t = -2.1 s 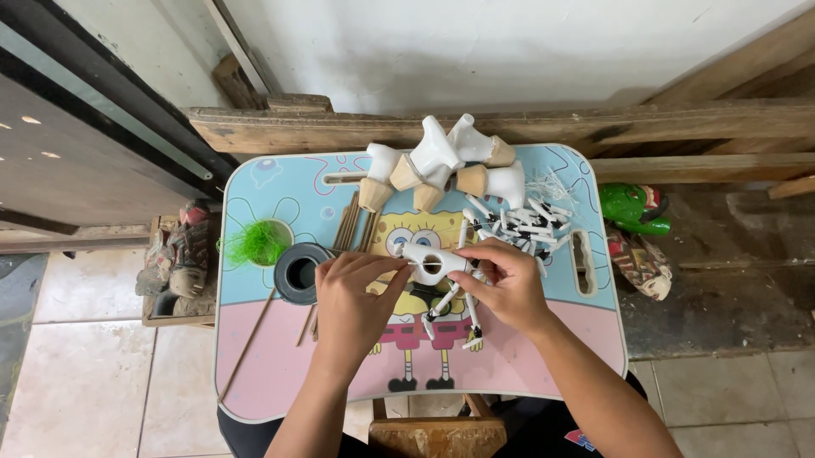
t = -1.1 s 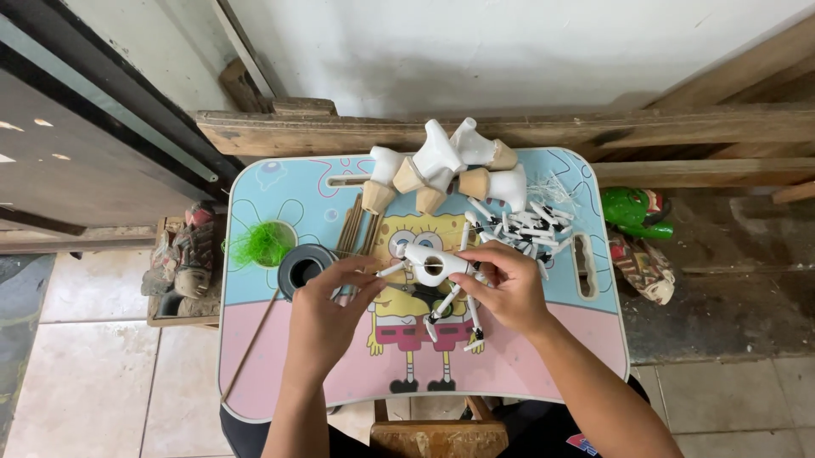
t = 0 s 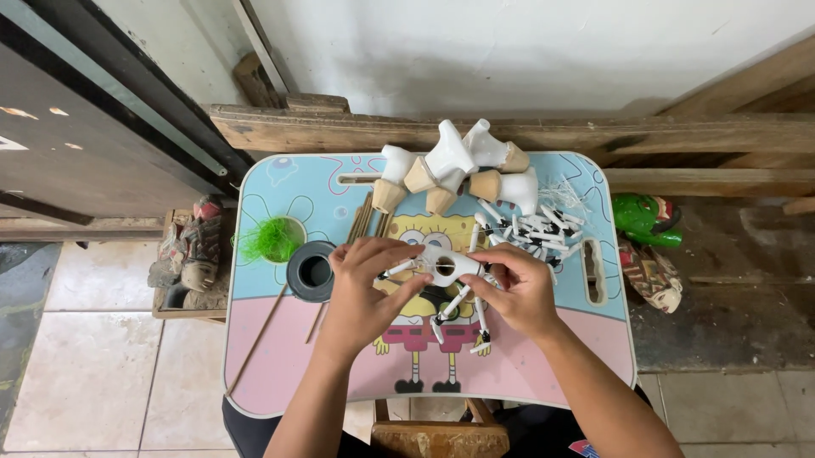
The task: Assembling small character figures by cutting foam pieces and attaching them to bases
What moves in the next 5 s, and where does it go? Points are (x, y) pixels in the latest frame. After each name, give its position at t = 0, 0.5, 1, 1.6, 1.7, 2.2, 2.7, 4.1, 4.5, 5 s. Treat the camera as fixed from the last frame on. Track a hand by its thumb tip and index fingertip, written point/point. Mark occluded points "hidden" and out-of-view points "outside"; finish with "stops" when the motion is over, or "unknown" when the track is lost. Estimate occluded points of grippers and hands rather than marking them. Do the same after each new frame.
white puppet torso with strung jointed arms: (446, 265) (449, 264) (451, 263) (447, 250) (449, 246) (441, 246) (445, 253) stops
left hand: (429, 275)/(424, 254) (437, 274)/(440, 273) (435, 258)/(439, 261) (456, 268)/(430, 197) (455, 261)/(432, 206) (437, 243)/(434, 238) (458, 247)/(443, 230) (450, 242)/(447, 242) stops
right hand: (466, 277)/(470, 258) (465, 277)/(472, 257) (464, 276)/(471, 255) (464, 264)/(471, 247) (468, 261)/(475, 243) (449, 254)/(454, 235) (459, 262)/(465, 242) (461, 228)/(459, 223) (477, 237)/(475, 227) (483, 236)/(475, 235)

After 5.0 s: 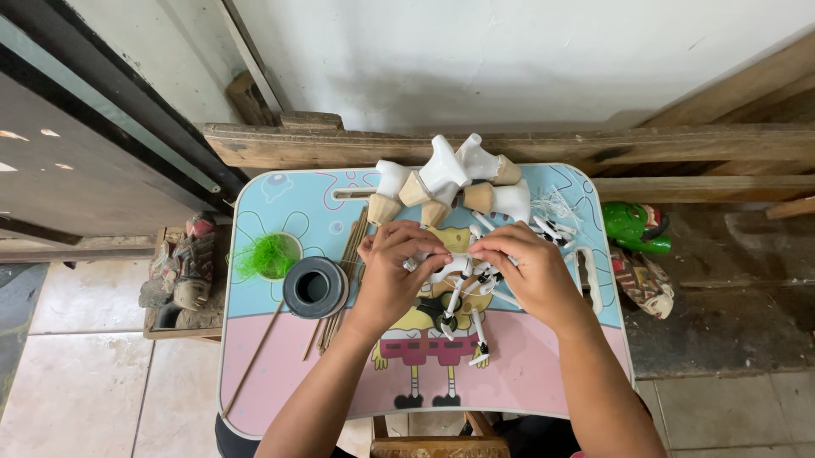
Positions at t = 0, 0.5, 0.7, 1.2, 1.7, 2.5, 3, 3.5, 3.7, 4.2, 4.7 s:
right hand: (479, 248)/(472, 247) (477, 255)/(469, 258) (478, 263)/(469, 264) (453, 259)/(451, 256) (453, 249)/(448, 255) (452, 249)/(457, 241) (457, 248)/(451, 248) (457, 250)/(452, 251) (456, 251)/(452, 253) (454, 250)/(448, 253) (453, 249)/(449, 244)

